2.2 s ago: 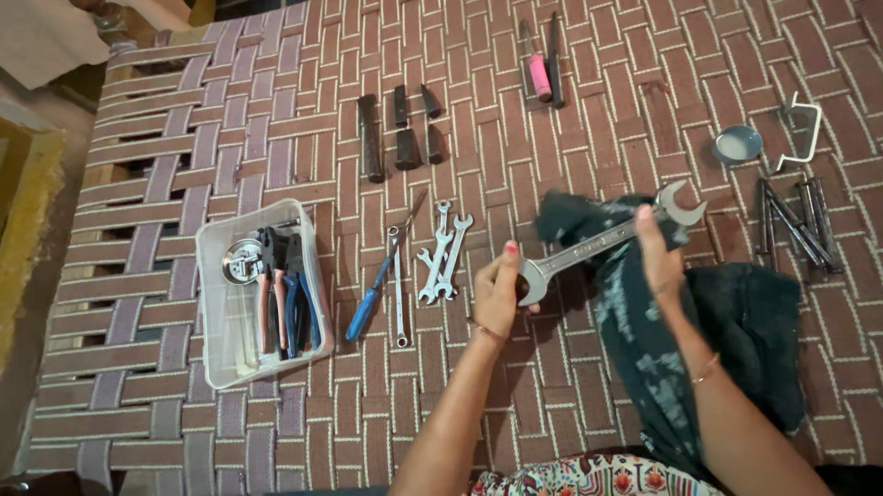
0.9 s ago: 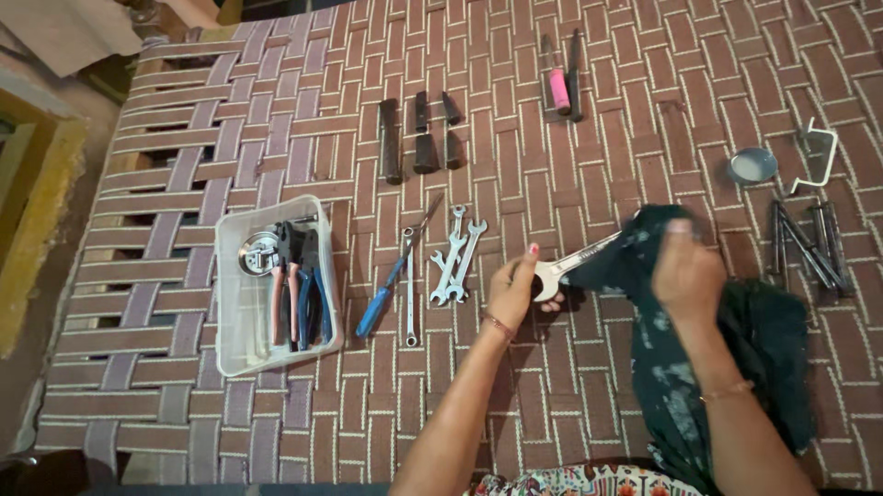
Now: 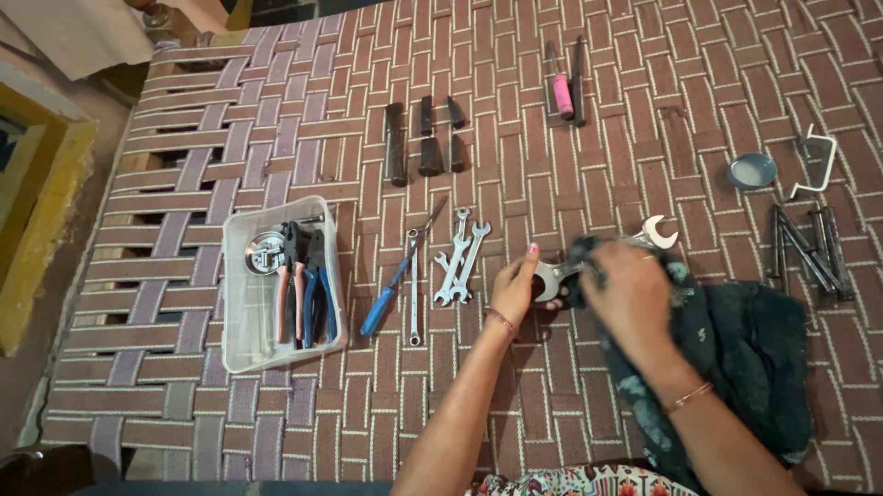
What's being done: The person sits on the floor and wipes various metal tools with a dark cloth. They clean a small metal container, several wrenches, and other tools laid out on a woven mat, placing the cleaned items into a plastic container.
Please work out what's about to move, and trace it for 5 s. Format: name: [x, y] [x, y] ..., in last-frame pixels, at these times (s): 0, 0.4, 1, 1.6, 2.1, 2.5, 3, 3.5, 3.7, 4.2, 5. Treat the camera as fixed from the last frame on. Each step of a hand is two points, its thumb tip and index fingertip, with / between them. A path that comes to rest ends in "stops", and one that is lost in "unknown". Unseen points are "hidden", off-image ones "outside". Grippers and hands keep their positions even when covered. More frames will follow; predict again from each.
large silver open-end wrench: [604, 258] [584, 249] [593, 249] [593, 248] [591, 250] [602, 252] [603, 258] [614, 256] [615, 255] [608, 245] [595, 251]
dark patterned cloth: [717, 358] [685, 342] [694, 355] [672, 366] [666, 357] [687, 352] [688, 355] [710, 348] [721, 350] [703, 347] [714, 348]
left hand: [531, 249]/[547, 265] [513, 238]/[530, 266] [513, 243]/[540, 256] [512, 244]/[537, 256] [544, 265]/[540, 261] [537, 266]/[537, 255] [550, 274]/[542, 245] [555, 279]/[555, 248] [560, 280]/[557, 246] [566, 288]/[542, 225] [617, 340]/[613, 285]
right hand: [585, 271]/[596, 258] [537, 295]/[546, 276] [574, 276]/[586, 268] [620, 253]/[631, 240] [614, 246]/[623, 241] [564, 273]/[570, 254] [561, 278]/[574, 275] [585, 290]/[594, 291] [593, 269]/[600, 270] [580, 273]/[589, 272] [601, 259]/[611, 256]

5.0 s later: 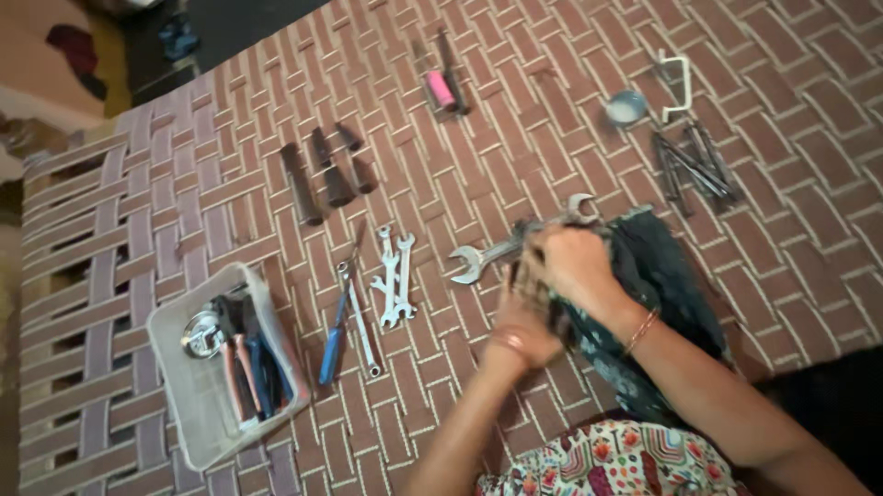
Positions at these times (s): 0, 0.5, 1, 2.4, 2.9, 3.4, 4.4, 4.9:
large silver open-end wrench: [521, 238] [521, 238] [522, 238] [521, 245] [496, 249] [507, 258] [494, 253] [496, 254]
dark patterned cloth: [648, 303] [636, 312] [617, 321] [622, 316] [603, 323] [602, 330] [593, 331] [556, 350]
left hand: [566, 318]/[549, 266] [562, 385]/[545, 320] [477, 284]/[451, 241] [469, 280]/[457, 270] [460, 283]/[447, 278] [479, 289]/[469, 286] [417, 268]/[450, 255] [417, 274]/[434, 242]
right hand: [527, 248]/[536, 241] [517, 265]/[529, 266] [560, 230]/[569, 221] [495, 276]/[491, 255] [528, 239]/[530, 216] [533, 239]/[536, 220] [525, 239]/[524, 219] [468, 300]/[459, 280]

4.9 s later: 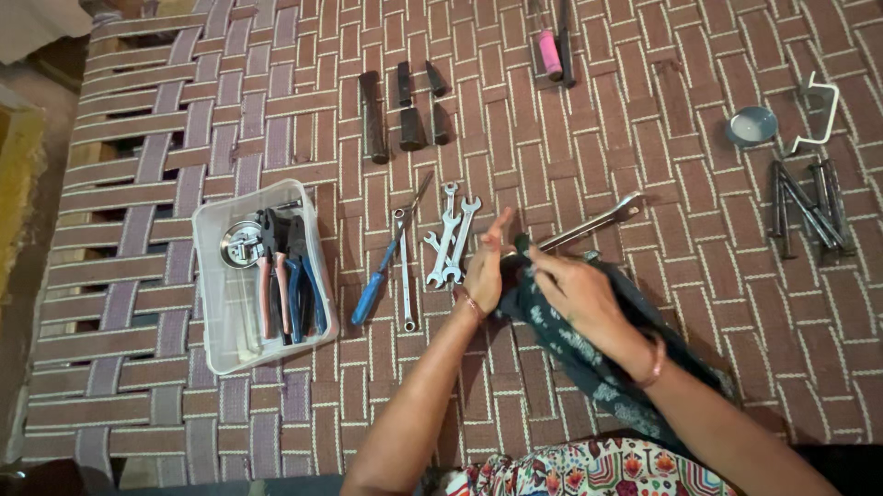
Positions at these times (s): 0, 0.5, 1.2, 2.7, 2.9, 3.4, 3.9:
dark patterned cloth: [614, 347] [643, 344] [654, 337] [638, 341] [648, 334] [646, 338] [628, 355]
left hand: [489, 236]/[506, 209] [507, 238]/[517, 210] [510, 242]/[520, 221] [504, 256]/[514, 255] stops
right hand: [533, 274]/[527, 253] [561, 260]/[561, 235] [617, 224]/[615, 202] [593, 237]/[591, 220] [574, 239]/[572, 237] [551, 267]/[555, 262] [532, 288]/[527, 262]

